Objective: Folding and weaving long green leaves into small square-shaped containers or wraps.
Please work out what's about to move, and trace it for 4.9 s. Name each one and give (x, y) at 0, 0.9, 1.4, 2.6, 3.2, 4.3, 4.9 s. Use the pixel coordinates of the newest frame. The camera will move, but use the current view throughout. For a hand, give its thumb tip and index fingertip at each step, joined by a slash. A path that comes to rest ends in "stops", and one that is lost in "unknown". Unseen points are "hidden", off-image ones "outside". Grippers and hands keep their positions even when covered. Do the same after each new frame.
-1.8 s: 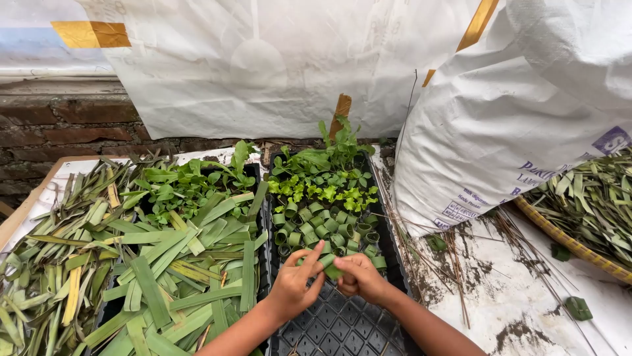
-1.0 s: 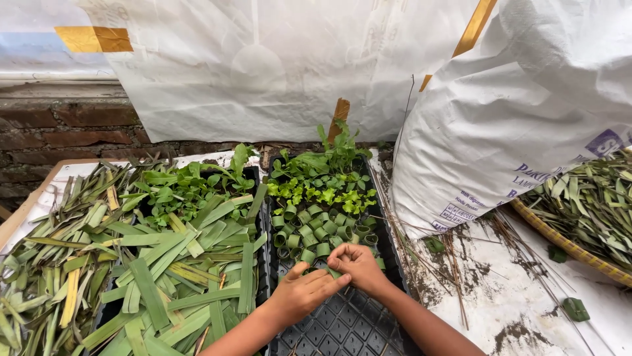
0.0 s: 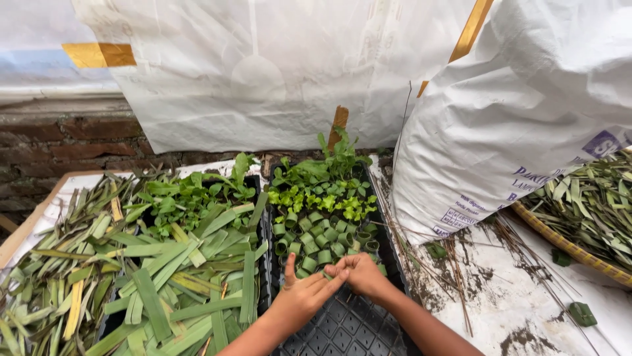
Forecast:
rolled green leaf ring: (331, 274) (331, 272) (335, 264) (329, 266) (325, 266) stops
left hand: (319, 285)/(344, 273) (316, 288)/(342, 270) (323, 287)/(335, 273) (319, 272)/(302, 246) (322, 273)/(302, 243) (321, 271)/(313, 252) (318, 270)/(299, 244)
right hand: (325, 269)/(334, 277) (326, 261)/(340, 277) (335, 251)/(341, 265) (334, 263)/(335, 271) (329, 268)/(330, 275) (326, 271)/(330, 276) (329, 268)/(322, 260)

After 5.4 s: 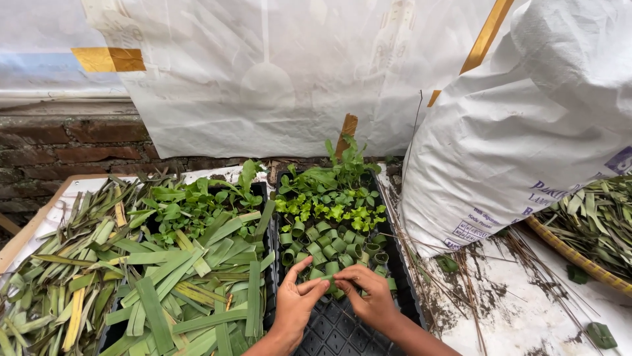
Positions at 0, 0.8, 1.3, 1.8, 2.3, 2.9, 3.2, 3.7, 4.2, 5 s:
left hand: (328, 283)/(311, 257) (329, 282)/(312, 257) (331, 283)/(315, 256) (334, 284)/(296, 247) (332, 282)/(308, 250) (331, 284)/(317, 253) (331, 283)/(321, 257) stops
right hand: (337, 285)/(333, 277) (336, 291)/(338, 286) (338, 289)/(343, 287) (336, 291)/(344, 292) (336, 290)/(338, 286) (341, 282)/(344, 284) stops

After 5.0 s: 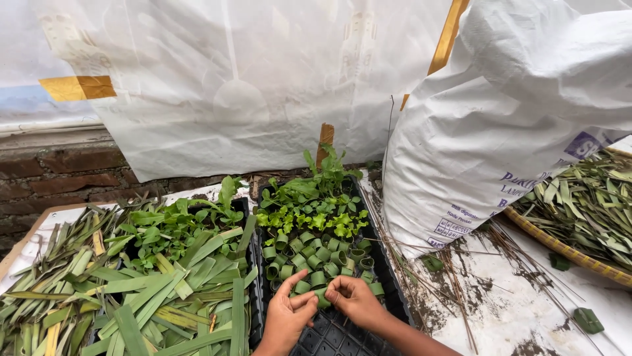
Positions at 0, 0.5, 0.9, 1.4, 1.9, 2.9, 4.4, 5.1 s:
left hand: (318, 300)/(306, 271) (320, 301)/(305, 272) (318, 297)/(311, 275) (318, 296)/(309, 277) (313, 292)/(305, 283) (315, 295)/(297, 290) (312, 308)/(316, 308) (318, 312)/(319, 307)
right hand: (322, 293)/(330, 300) (330, 290)/(325, 281) (332, 290)/(327, 271) (325, 291)/(324, 275) (324, 293)/(335, 265) (328, 284)/(333, 271) (340, 279)/(338, 274) (338, 280)/(337, 275)

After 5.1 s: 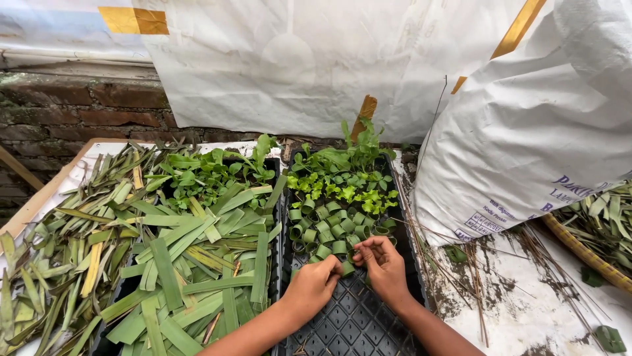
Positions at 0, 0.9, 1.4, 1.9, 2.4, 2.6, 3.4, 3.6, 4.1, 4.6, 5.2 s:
dark green leaf strip: hidden hidden hidden hidden (218, 264) (201, 256) (190, 254) (196, 256) (201, 251) (314, 250) (266, 246)
left hand: (336, 277)/(338, 273) (231, 326)/(240, 260) (205, 279)/(215, 245) (254, 306)/(239, 252) (229, 289)/(230, 250) (219, 279)/(213, 241) (196, 230)/(202, 219) (209, 232)/(202, 221) (208, 224)/(209, 213) (311, 242)/(310, 218) (272, 254)/(271, 219)
right hand: (361, 251)/(360, 247) (365, 247)/(365, 246) (365, 248)/(365, 246) (366, 248)/(366, 248) (365, 249)/(366, 248) (365, 249)/(366, 248) (366, 248)/(367, 247) (367, 248)/(367, 248) (371, 247)/(368, 247) (349, 272)/(346, 258) (347, 266)/(342, 260)

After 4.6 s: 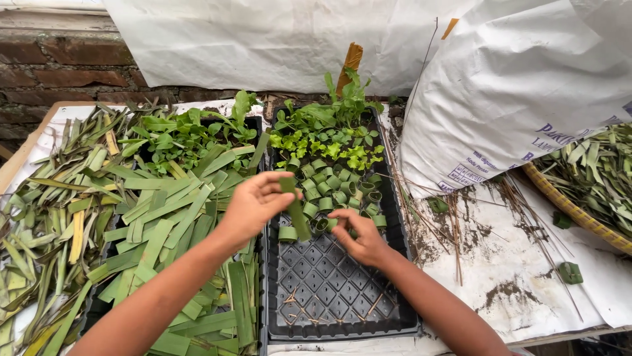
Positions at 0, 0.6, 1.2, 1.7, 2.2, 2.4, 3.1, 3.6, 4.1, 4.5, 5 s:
dark green leaf strip: (295, 209) (247, 206) hidden hidden hidden hidden hidden hidden hidden hidden hidden
pale green leaf strip: hidden hidden (202, 196) (244, 209) (293, 203) (280, 201) (233, 193) (198, 187) (237, 176) (236, 199) (234, 202)
left hand: (291, 200)/(290, 177) (254, 214)/(251, 180) (193, 218)/(196, 187) (238, 221)/(240, 179) (276, 234)/(288, 191) (199, 209)/(202, 179) (228, 205)/(235, 175) (186, 175)/(177, 154) (235, 194)/(246, 188) (226, 204)/(224, 194) (222, 213)/(222, 192)

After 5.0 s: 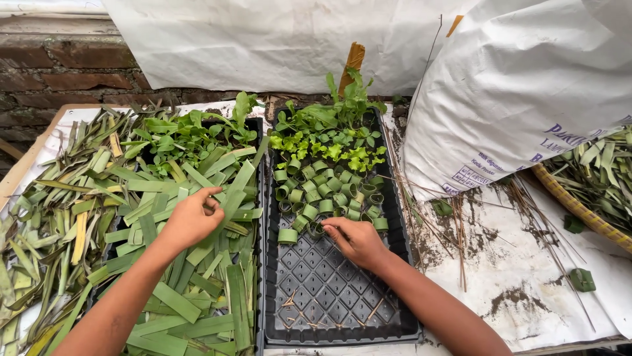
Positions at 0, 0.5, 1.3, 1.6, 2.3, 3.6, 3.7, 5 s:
pale green leaf strip: (232, 203) (213, 223) hidden hidden hidden hidden hidden hidden
long green leaf strip: hidden (199, 253) (211, 229) (296, 249) (332, 213) (327, 221) stops
left hand: (220, 214)/(221, 193) (202, 195)/(195, 176) (238, 190)/(214, 149) (314, 242)/(313, 188) (335, 227)/(328, 178) (324, 218)/(325, 195) (324, 225)/(331, 203) (325, 227)/(326, 235)
right hand: (328, 227)/(322, 224) (328, 227)/(322, 225) (326, 228)/(319, 223) (331, 233)/(322, 217) (328, 229)/(322, 237) (334, 221)/(329, 241) (336, 219)/(330, 240) (333, 220)/(336, 215)

